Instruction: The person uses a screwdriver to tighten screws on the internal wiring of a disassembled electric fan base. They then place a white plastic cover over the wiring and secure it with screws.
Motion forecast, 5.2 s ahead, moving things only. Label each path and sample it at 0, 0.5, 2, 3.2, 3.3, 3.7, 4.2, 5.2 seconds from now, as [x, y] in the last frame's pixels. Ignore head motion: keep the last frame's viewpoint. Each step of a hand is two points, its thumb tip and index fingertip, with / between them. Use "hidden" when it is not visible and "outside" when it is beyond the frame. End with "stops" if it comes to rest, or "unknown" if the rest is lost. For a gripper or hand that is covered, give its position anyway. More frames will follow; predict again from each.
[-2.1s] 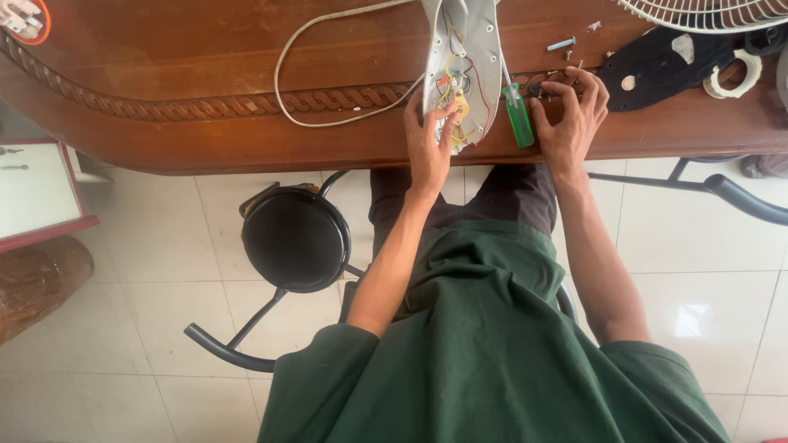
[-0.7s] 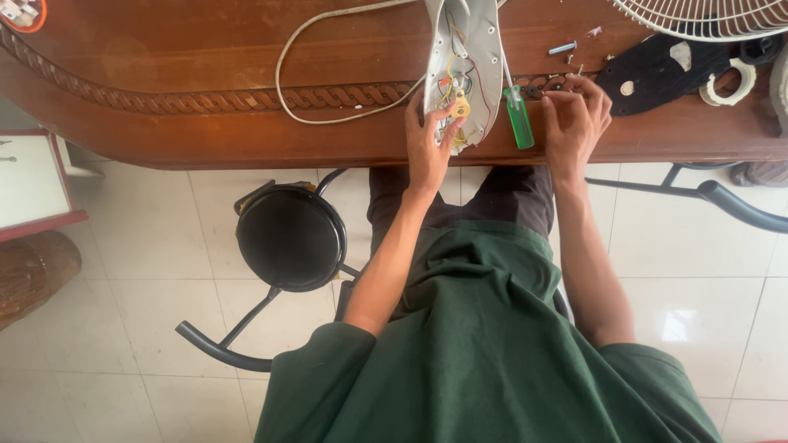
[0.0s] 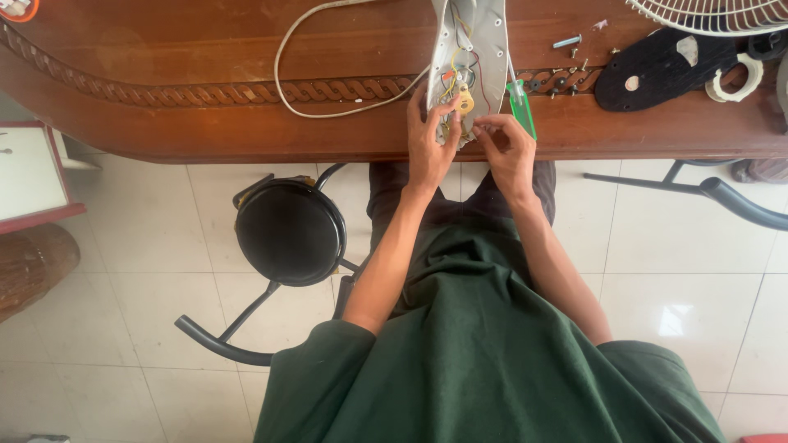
white fan base with wiring and motor: [468, 66] [469, 68] [468, 67] [472, 38] stops
right hand: [475, 128]/[480, 121] [466, 131]/[473, 121] [459, 126]/[466, 122] [465, 132]/[473, 127] stops

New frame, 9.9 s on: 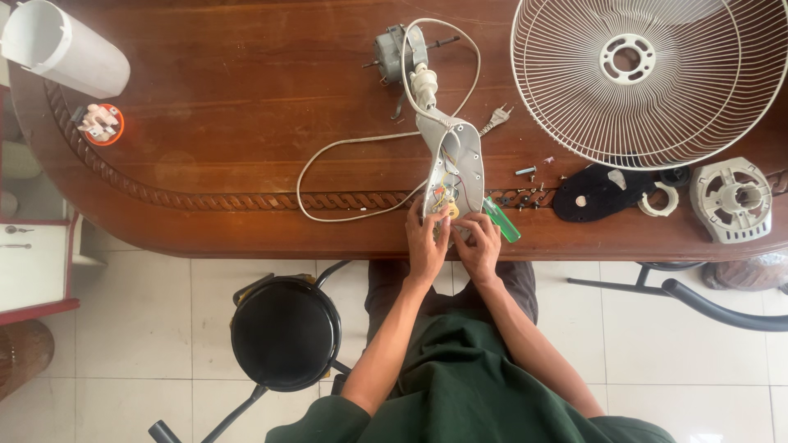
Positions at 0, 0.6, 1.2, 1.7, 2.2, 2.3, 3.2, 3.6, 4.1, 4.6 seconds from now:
green-handled screwdriver: [496, 214] [496, 214] [496, 214] [496, 214] [502, 218] [506, 222] [492, 251] [469, 250] stops
right hand: [450, 230]/[455, 222] [451, 230]/[457, 223] [452, 232]/[459, 224] [502, 235]/[527, 215] [507, 237]/[519, 225] [511, 244]/[524, 232] [492, 282]/[513, 272] [459, 273]/[478, 267] [458, 272]/[477, 268] [466, 263]/[489, 261]

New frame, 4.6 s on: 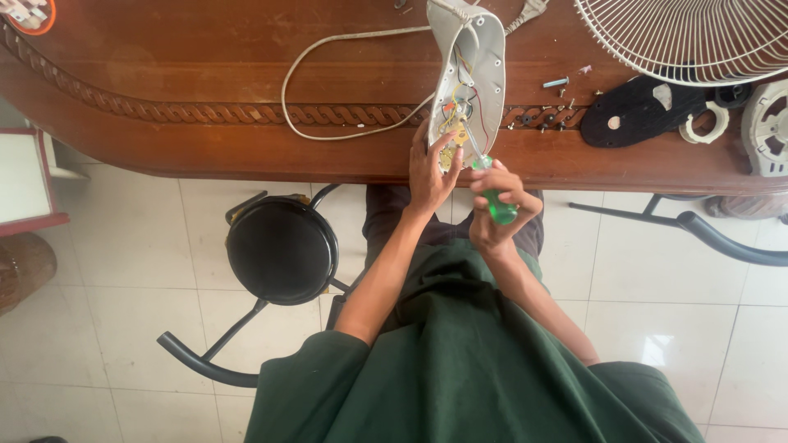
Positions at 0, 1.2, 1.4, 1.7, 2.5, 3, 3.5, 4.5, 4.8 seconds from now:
right hand: [477, 195]/[505, 193] [499, 227]/[497, 195] [490, 224]/[491, 198] [489, 226]/[493, 200] [479, 230]/[487, 202] [480, 225]/[487, 200] [467, 224]/[486, 205] [498, 228]/[487, 203] [489, 227]/[489, 198]

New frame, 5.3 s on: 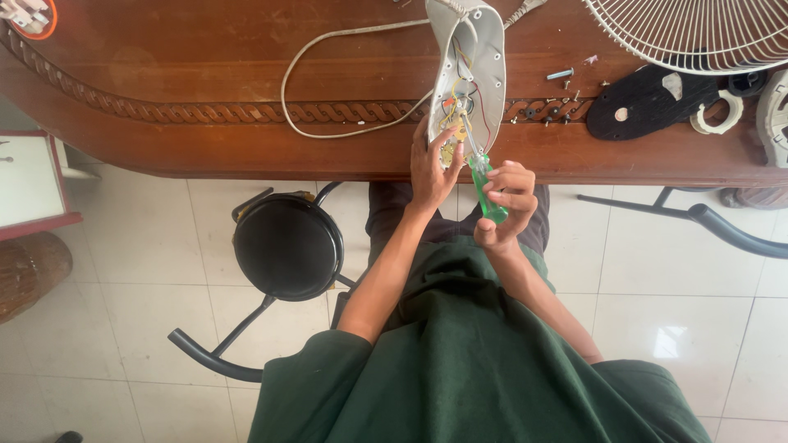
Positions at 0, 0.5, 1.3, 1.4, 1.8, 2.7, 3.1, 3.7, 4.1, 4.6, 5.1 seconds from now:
green-handled screwdriver: [484, 175] [479, 178] [492, 173] [492, 174] [488, 171] [486, 172] [485, 172] [495, 170] [500, 170] [485, 175] [501, 170]
right hand: [480, 223]/[497, 193] [470, 218]/[491, 203] [516, 223]/[501, 197] [511, 225]/[500, 196] [494, 219]/[500, 188] [478, 215]/[504, 190] [469, 220]/[504, 192] [503, 218]/[513, 183] [527, 216]/[511, 187] [472, 223]/[502, 197] [528, 219]/[518, 185]

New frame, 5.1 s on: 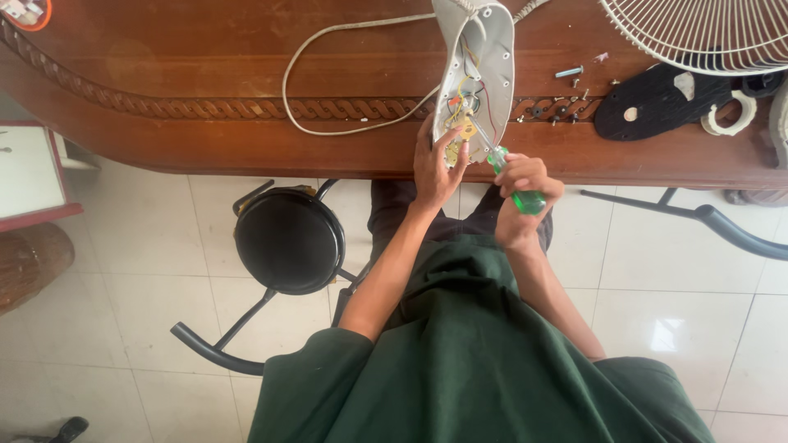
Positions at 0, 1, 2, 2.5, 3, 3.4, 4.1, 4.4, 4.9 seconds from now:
green-handled screwdriver: [506, 169] [482, 179] [531, 167] [523, 182] [511, 210] [503, 211] stops
left hand: [466, 144]/[457, 124] [468, 146]/[459, 126] [463, 143]/[456, 125] [456, 142]/[456, 125] [472, 151]/[458, 126] [477, 152]/[457, 126] stops
right hand: [533, 220]/[523, 185] [477, 231]/[490, 201] [556, 201]/[564, 174] [522, 205]/[535, 200] [508, 230]/[519, 232] [496, 228]/[504, 232] [494, 229]/[503, 235] [494, 228]/[504, 231] [520, 243]/[512, 224]

